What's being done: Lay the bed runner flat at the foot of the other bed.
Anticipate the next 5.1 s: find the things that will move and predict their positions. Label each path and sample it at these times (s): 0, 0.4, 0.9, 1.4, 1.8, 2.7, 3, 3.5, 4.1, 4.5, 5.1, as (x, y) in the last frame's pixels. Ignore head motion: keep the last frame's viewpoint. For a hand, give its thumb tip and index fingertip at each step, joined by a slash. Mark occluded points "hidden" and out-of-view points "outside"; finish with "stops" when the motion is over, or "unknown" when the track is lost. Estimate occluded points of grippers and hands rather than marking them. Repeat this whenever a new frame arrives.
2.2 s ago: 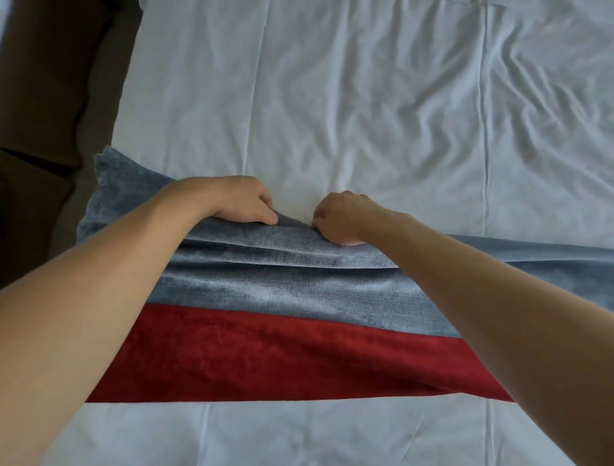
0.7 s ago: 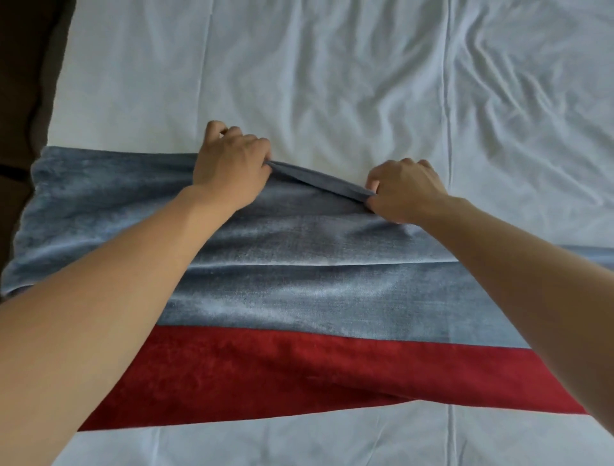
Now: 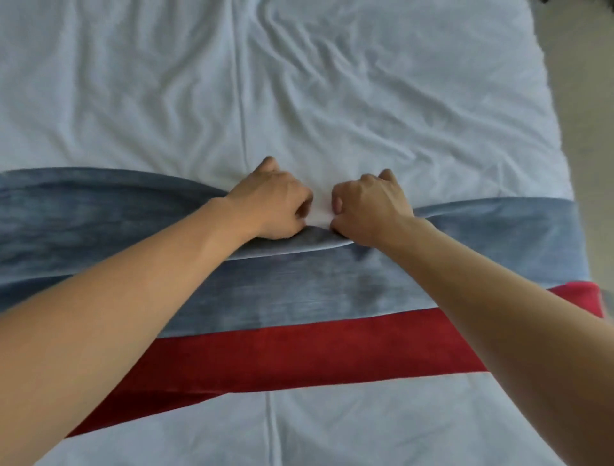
blue-grey bed runner with red stripe: (278, 298) (305, 291) (266, 305) (269, 311) (288, 287) (301, 282) (317, 283) (345, 282) (387, 282) (392, 251) (417, 242)
left hand: (306, 212)/(301, 214) (313, 234)/(304, 227) (305, 247)/(294, 247) (283, 267)/(266, 257) (297, 182)/(276, 193) (347, 183)/(346, 179) (385, 192)/(378, 192) (406, 181)/(398, 185) (458, 190)/(452, 187) (540, 207)/(538, 205) (568, 199)/(563, 193)
right hand: (338, 215)/(337, 208) (392, 228)/(399, 231) (357, 253)/(353, 241) (368, 246)/(368, 252) (389, 192)/(395, 201) (381, 205)/(383, 200) (406, 216)/(415, 207) (459, 219)/(482, 210) (513, 224)/(546, 214) (550, 225)/(555, 219) (573, 207)/(575, 215)

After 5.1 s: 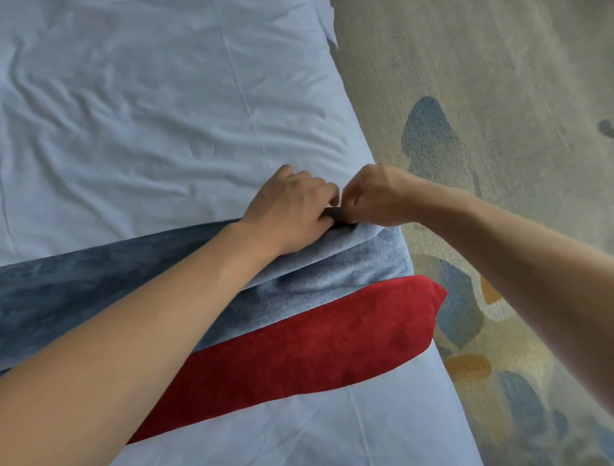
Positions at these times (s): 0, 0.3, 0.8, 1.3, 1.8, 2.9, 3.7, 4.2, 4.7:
blue-grey bed runner with red stripe: (144, 298) (194, 316) (228, 302) (266, 292) (274, 286) (249, 252) (203, 333) (138, 360) (21, 380)
left hand: (330, 206)/(330, 200) (303, 184)/(303, 184) (342, 176)/(337, 171) (379, 170)/(363, 169) (356, 132)/(344, 132) (401, 235)/(397, 229) (358, 401)/(357, 404) (327, 451)/(326, 461) (55, 446)/(56, 438)
right hand: (341, 212)/(347, 219) (337, 213)/(336, 208) (377, 202)/(387, 192) (394, 183)/(404, 177) (398, 222)/(403, 211) (412, 266)/(408, 266) (401, 398)/(400, 400) (367, 438)/(362, 430) (148, 425)/(143, 422)

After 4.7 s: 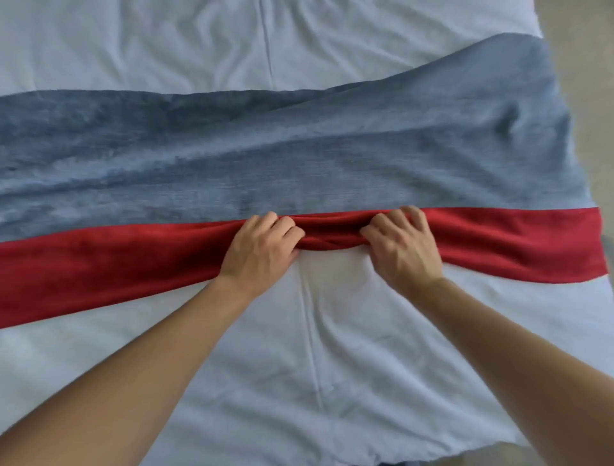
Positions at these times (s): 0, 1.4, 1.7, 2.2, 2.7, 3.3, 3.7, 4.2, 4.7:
blue-grey bed runner with red stripe: (293, 173) (272, 214) (250, 214) (121, 190) outside (19, 238) (55, 248) (161, 221) (297, 200)
left hand: (293, 242)/(293, 238) (279, 340)/(279, 347) (281, 369)/(282, 371) (60, 248)/(52, 252) outside outside outside (126, 182)/(125, 182) (239, 94)/(241, 91)
right hand: (377, 238)/(370, 237) (385, 335)/(380, 336) (383, 354)/(377, 351) (82, 243)/(88, 242) outside outside outside (219, 180)/(217, 185) (375, 78)/(370, 75)

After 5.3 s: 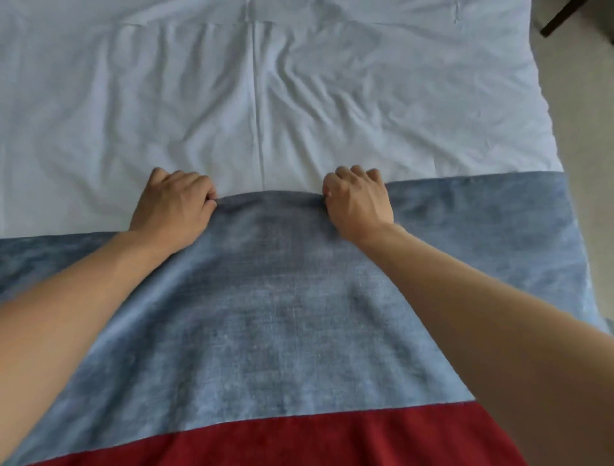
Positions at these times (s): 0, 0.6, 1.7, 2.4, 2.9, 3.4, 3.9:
blue-grey bed runner with red stripe: (283, 331) (269, 351) (69, 366) (26, 349) (176, 346) (247, 333) (280, 331)
left hand: (206, 194)/(204, 200) (161, 269)/(162, 254) outside outside (129, 340)/(121, 297) (218, 280)/(209, 238) (204, 270)/(188, 231)
right hand: (343, 191)/(335, 193) (313, 228)/(308, 209) (55, 212)/(58, 210) (5, 211)/(7, 207) (127, 320)/(132, 281) (267, 247)/(281, 210) (405, 264)/(430, 232)

